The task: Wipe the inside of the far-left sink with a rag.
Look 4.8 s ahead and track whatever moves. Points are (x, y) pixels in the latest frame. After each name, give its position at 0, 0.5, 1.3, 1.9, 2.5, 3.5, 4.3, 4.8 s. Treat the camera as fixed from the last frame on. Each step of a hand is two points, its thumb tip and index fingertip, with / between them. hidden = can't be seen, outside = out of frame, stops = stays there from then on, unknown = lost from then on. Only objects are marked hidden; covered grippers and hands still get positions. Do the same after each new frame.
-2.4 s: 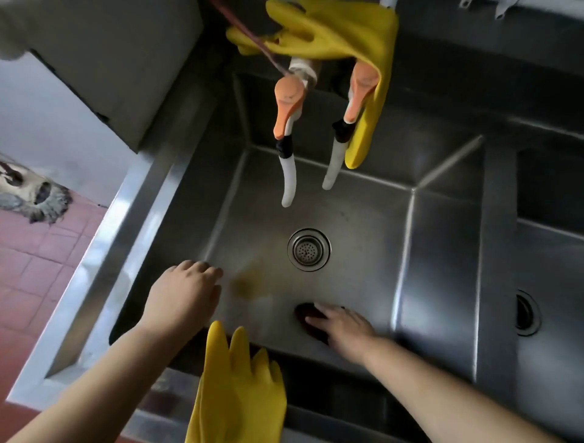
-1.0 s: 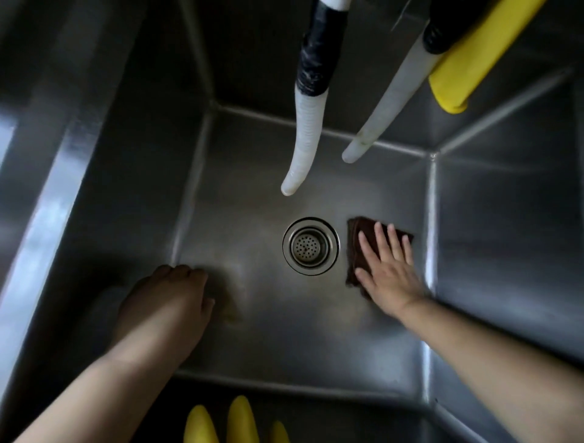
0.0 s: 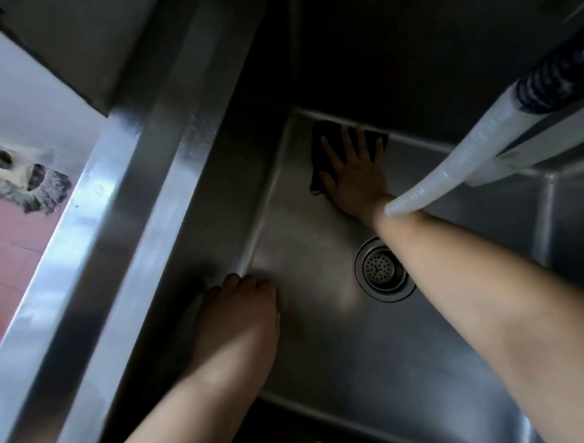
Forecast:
dark brown rag: (345, 155) (304, 342) (314, 149) (270, 298) (314, 141) (277, 364) (280, 268) (412, 367)
left hand: (278, 301)/(269, 284) (263, 252)/(268, 235) (245, 161)/(248, 170) (229, 149)/(234, 88) (216, 151)/(227, 74) (217, 139)/(230, 71) (215, 148)/(229, 74) (218, 151)/(231, 78)
right hand: (321, 172)/(325, 137) (299, 387)/(279, 339) (291, 161)/(295, 128) (257, 329)/(244, 287) (289, 149)/(298, 114) (292, 399)/(262, 377) (269, 294)/(263, 251) (404, 412)/(392, 340)

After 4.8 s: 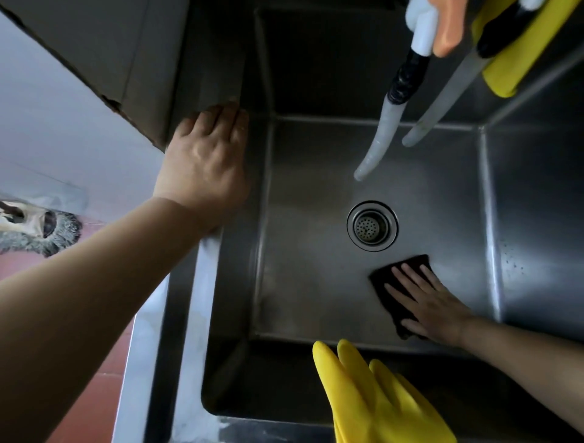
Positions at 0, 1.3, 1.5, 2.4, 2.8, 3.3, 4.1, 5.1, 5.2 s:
dark brown rag: (403, 292) (362, 166) (309, 157) (440, 150) (396, 172) (411, 147) (336, 181) (422, 198) (424, 172)
left hand: (237, 157)/(236, 110) (305, 253)/(310, 222) (305, 248)/(309, 220) (308, 258)/(311, 222) (308, 254)/(311, 221) (311, 263)/(312, 223) (309, 259)/(311, 222) (312, 263)/(313, 223) (312, 264)/(313, 222)
right hand: (404, 326)/(385, 277) (350, 179)/(351, 152) (295, 172)/(293, 145) (429, 158)/(437, 131) (376, 185)/(387, 156) (398, 157)/(401, 131) (327, 192)/(324, 166) (396, 217)/(410, 182) (399, 186)/(415, 153)

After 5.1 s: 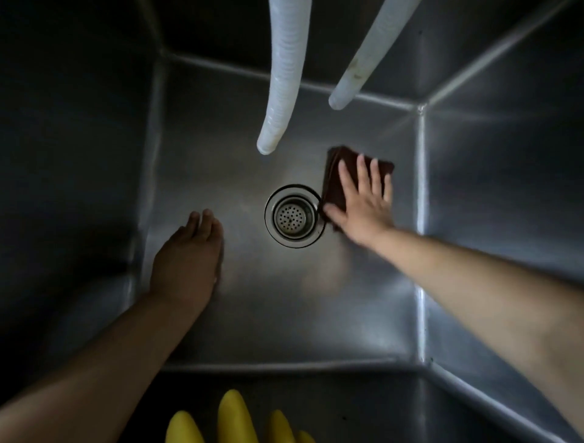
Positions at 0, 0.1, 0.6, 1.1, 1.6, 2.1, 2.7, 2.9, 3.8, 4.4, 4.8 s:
dark brown rag: (356, 185) (360, 153) (359, 242) (374, 160) (390, 176) (378, 305) (309, 279) (261, 244) (338, 216) (307, 228) (304, 228)
left hand: (214, 265)/(217, 209) (214, 265)/(217, 209) (213, 264)/(216, 210) (219, 267)/(220, 209) (218, 268)/(218, 208) (211, 259)/(214, 208) (208, 250)/(213, 203) (206, 243)/(212, 200) (213, 257)/(216, 203) (280, 262)/(284, 214) (279, 263)/(282, 215)
right hand: (326, 206)/(343, 163) (331, 168)/(352, 129) (328, 265)/(344, 219) (347, 179)/(362, 141) (366, 192)/(383, 157) (346, 327)/(367, 278) (283, 305)/(291, 256) (244, 266)/(239, 223) (324, 230)/(337, 195) (292, 238)/(296, 215) (286, 227)/(280, 221)

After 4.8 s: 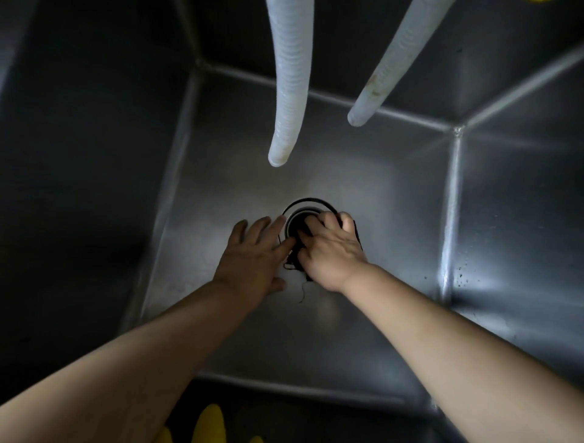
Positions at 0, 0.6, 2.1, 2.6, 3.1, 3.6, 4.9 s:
dark brown rag: (318, 245) (325, 242) (238, 293) (365, 247) (353, 327) (220, 329) (342, 345)
left hand: (288, 278)/(296, 228) (288, 278)/(297, 230) (181, 240)/(176, 220) (195, 249)/(192, 232) (202, 241)/(197, 224) (195, 241)/(191, 224) (218, 254)/(209, 240)
right hand: (298, 242)/(294, 235) (299, 245)/(296, 231) (228, 326)/(211, 285) (346, 269)/(338, 225) (339, 359)/(326, 308) (210, 366)/(186, 337) (327, 380)/(310, 329)

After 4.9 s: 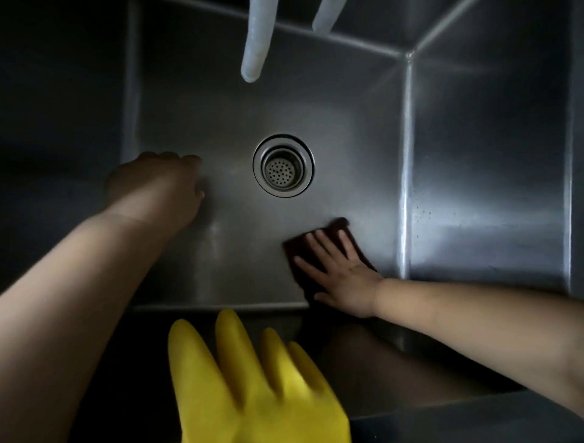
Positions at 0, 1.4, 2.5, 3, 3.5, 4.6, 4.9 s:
dark brown rag: (325, 261) (414, 87) (341, 306) (341, 285) (341, 265) (352, 134) (333, 232)
left hand: (201, 188)/(190, 176) (207, 193)/(204, 172) (214, 188)/(210, 175) (209, 201)/(203, 180) (200, 197)/(197, 179) (181, 182)/(173, 143) (180, 181)/(175, 148)
right hand: (315, 292)/(296, 253) (406, 104)/(407, 87) (367, 312)/(338, 306) unknown

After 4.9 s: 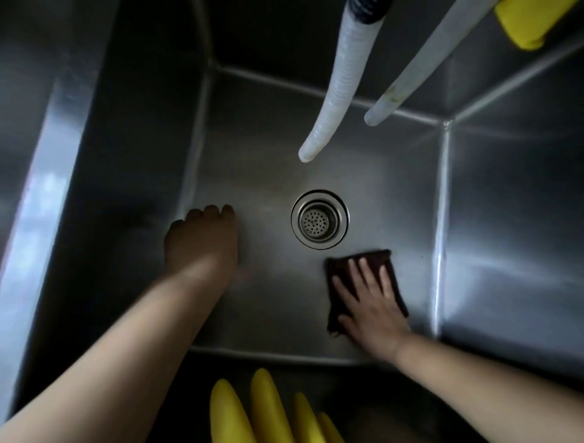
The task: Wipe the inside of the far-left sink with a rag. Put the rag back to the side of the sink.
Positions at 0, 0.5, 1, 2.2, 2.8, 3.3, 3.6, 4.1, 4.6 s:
dark brown rag: (363, 289) (262, 169) (363, 143) (327, 302) (409, 196) (401, 279) (384, 284) (401, 298) hidden
left hand: (227, 234)/(226, 204) (224, 221)/(224, 192) (223, 224)/(225, 202) (212, 260)/(219, 240) (252, 260)/(259, 226) (233, 314)/(241, 260) (229, 343)/(238, 290) outside/(262, 377) unknown
right hand: (342, 320)/(337, 275) (246, 196)/(237, 162) (341, 155)/(344, 122) (328, 337)/(302, 303) (378, 205)/(395, 173) (381, 279)/(384, 243) (396, 277)/(401, 256) (431, 313)/(440, 297) unknown

